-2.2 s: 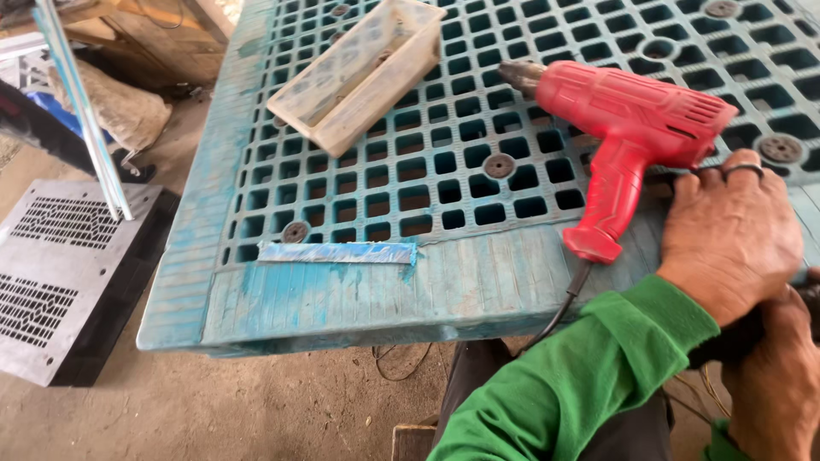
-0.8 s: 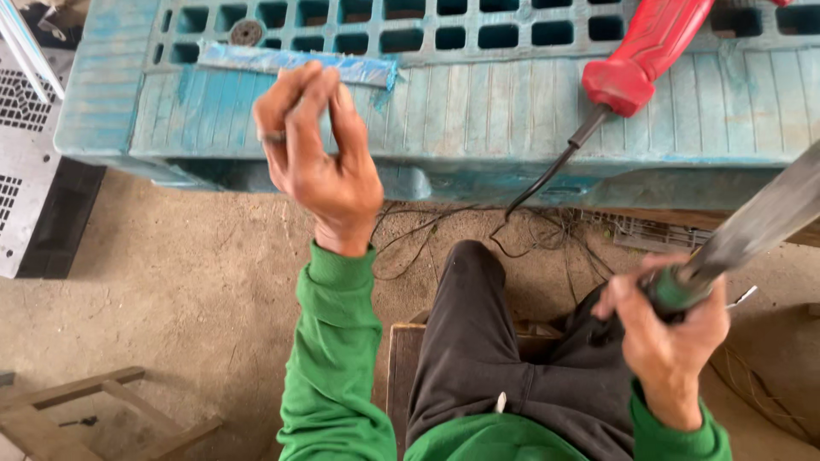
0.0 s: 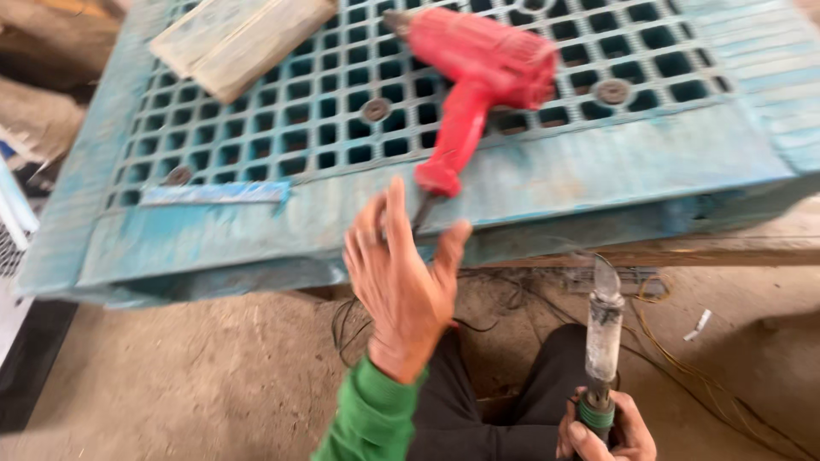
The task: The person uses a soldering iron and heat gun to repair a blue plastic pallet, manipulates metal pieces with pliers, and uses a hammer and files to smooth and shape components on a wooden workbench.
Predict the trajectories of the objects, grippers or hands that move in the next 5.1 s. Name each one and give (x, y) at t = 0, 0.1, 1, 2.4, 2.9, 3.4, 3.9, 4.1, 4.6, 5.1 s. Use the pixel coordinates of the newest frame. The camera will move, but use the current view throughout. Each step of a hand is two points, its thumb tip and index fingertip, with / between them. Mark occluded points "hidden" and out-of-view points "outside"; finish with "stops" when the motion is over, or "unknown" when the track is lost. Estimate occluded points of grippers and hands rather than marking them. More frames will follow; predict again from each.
red heat gun: (477, 70) (482, 57) (695, 85) hidden hidden hidden hidden hidden hidden hidden
green-handled soldering iron: (602, 352) (613, 351) (715, 382) (490, 396) (484, 393) (477, 387) (475, 376) (481, 366) (481, 366) (510, 388)
left hand: (461, 229)/(395, 192) (470, 178)/(417, 146) (721, 110)/(658, 55) (391, 343)/(372, 321) (394, 362)/(374, 341) (471, 440)/(493, 407) (493, 431)/(505, 408) (503, 422)/(516, 402) (501, 421)/(516, 405) (527, 440)/(537, 421)
right hand: (579, 420)/(588, 388) (585, 427)/(596, 392) (672, 451)/(690, 426) (507, 449)/(523, 417) (496, 442)/(509, 416) (494, 437)/(510, 426) (499, 441)/(513, 424) (506, 433)/(520, 414) (507, 435)/(526, 423) (528, 452)/(543, 435)

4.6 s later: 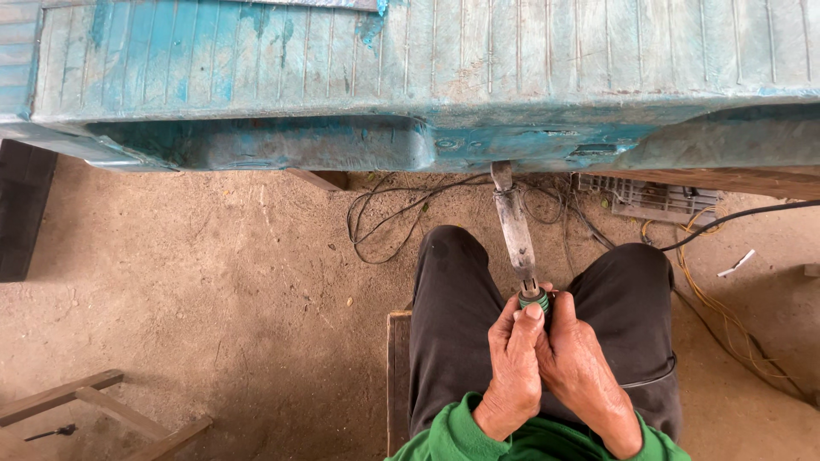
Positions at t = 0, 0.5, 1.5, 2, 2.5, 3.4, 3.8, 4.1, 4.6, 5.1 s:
green-handled soldering iron: (520, 246) (539, 275) (526, 268) (532, 259) (540, 266) (564, 329) (587, 317) (625, 311) (626, 259) (617, 296)
left hand: (531, 306)/(549, 294) (550, 329)/(564, 314) (532, 309)/(548, 293) (538, 311)/(558, 302) (542, 321)/(561, 305) (566, 388)/(571, 382) (564, 368)/(578, 358) (602, 350)/(621, 336) (638, 314)/(650, 287) (631, 344)/(639, 308)
right hand: (526, 319)/(547, 312) (534, 336)/(553, 325) (521, 318)/(540, 304) (532, 324)/(549, 310) (538, 327)/(555, 316) (597, 406)/(564, 405) (575, 392)/(545, 371) (591, 376)/(585, 338) (587, 307)/(618, 296) (572, 333)/(595, 312)

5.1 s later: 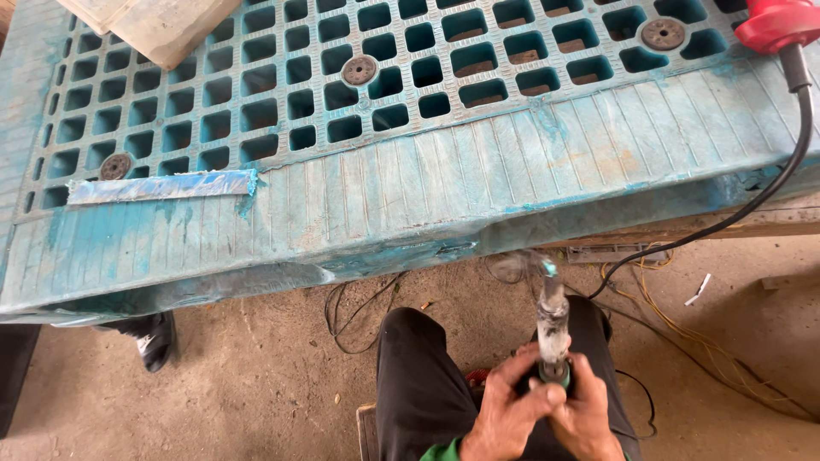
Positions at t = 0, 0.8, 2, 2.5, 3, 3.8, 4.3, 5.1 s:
green-handled soldering iron: (552, 336) (519, 393) (477, 354) (469, 349) (472, 348) (484, 362) (527, 387) (556, 409)
left hand: (556, 386)/(564, 344) (547, 460)/(556, 440) (488, 407)/(499, 380) (483, 403)/(501, 385) (488, 402)/(506, 383) (503, 416)/(511, 391) (530, 445)/(576, 442) outside
right hand: (536, 381)/(552, 353) (561, 439)/(568, 439) (497, 416)/(512, 393) (492, 419)/(512, 403) (497, 418)/(517, 400) (508, 418)/(525, 401) outside outside

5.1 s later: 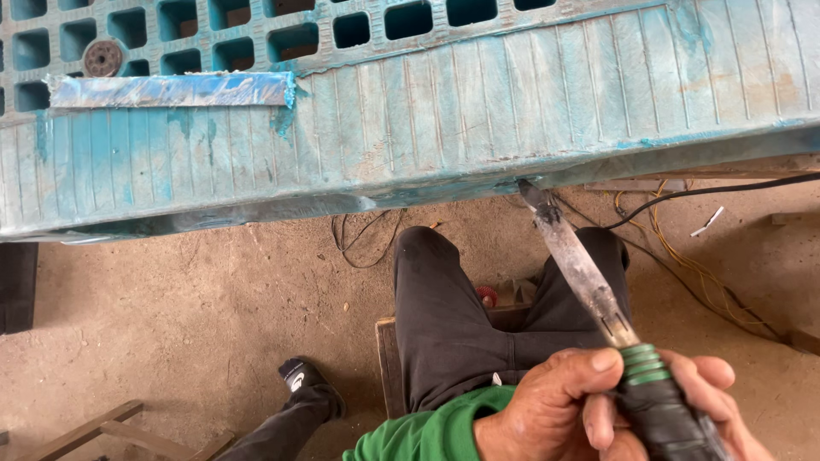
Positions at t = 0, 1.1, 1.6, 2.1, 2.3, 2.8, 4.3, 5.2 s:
green-handled soldering iron: (598, 297) (603, 265) (599, 259) (591, 257) (587, 258) (585, 257) (562, 275) (569, 265)
left hand: (590, 358)/(626, 393) (596, 301)/(662, 352) (575, 301)/(666, 318) (569, 293)/(655, 337) (565, 294)/(651, 340) (560, 291)/(647, 338) (531, 323)/(597, 353) (556, 320)/(612, 344)
right hand: (607, 366)/(610, 353) (715, 436)/(712, 418) (680, 430)/(693, 409) (654, 404)/(656, 388) (652, 412)/(652, 397) (636, 412)/(639, 395) (548, 326)/(593, 343) (596, 428)/(583, 399)

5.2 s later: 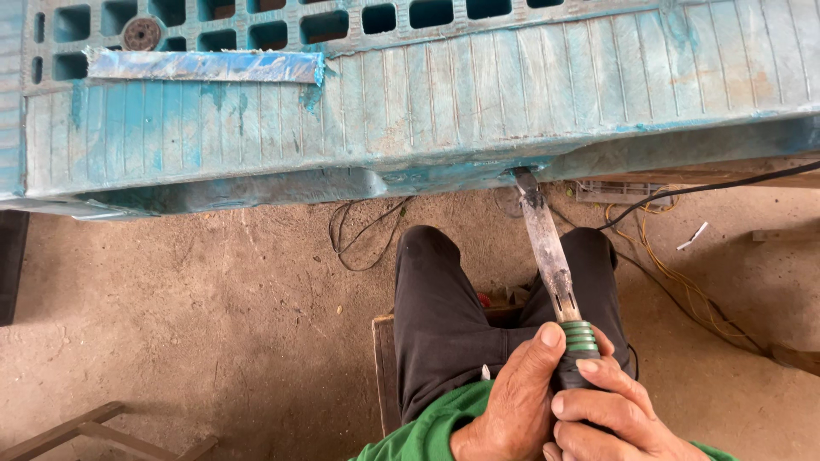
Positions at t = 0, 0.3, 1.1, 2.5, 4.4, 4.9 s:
green-handled soldering iron: (556, 275) (561, 270) (631, 137) hidden hidden hidden
left hand: (544, 325)/(596, 348) (553, 336)/(607, 362) (706, 269)/(709, 254) unknown
right hand: (583, 434)/(570, 406) (580, 405)/(578, 383) (624, 277)/(633, 243) unknown

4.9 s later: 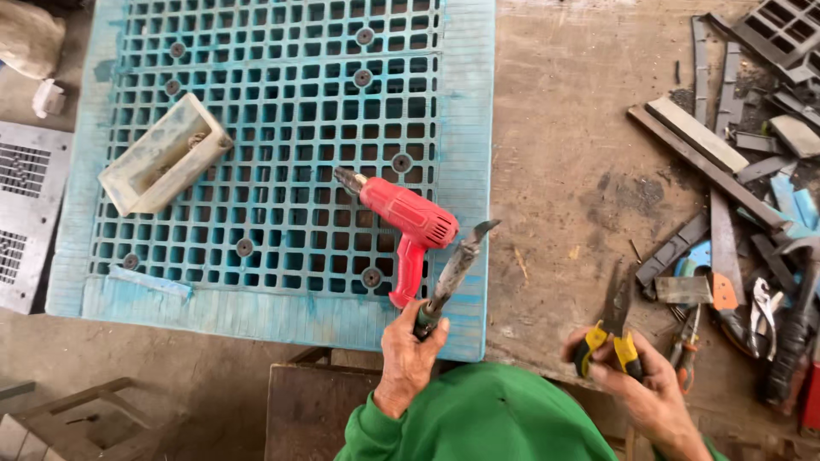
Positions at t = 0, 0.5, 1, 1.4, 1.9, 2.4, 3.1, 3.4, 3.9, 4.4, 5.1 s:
green-handled soldering iron: (448, 282) (456, 295) (479, 289) (488, 286) (489, 286) (489, 280) (491, 278) (495, 276) (495, 280) (492, 277) (483, 280)
yellow-handled long-nose pliers: (611, 330) (609, 332) (657, 305) (678, 284) (673, 268) (666, 254) (672, 247) (690, 246) (680, 229) (672, 225) (668, 234)
left hand: (448, 327)/(437, 314) (452, 330)/(436, 332) (466, 315)/(451, 311) (461, 308)/(450, 296) (459, 305)/(449, 290) (453, 302)/(439, 281) (473, 303)/(462, 292) (484, 306)/(469, 302) (479, 302)/(462, 297) (473, 296)/(459, 291) (463, 292)/(449, 287)
right hand: (600, 376)/(603, 363) (626, 374)/(599, 358) (653, 370)/(623, 340) (662, 362)/(637, 340) (658, 350)/(636, 339) (641, 328)/(652, 330) (665, 336)/(636, 322) (684, 334)/(649, 330) (684, 316)/(666, 324) (688, 309)/(665, 320) (697, 315)/(671, 322)

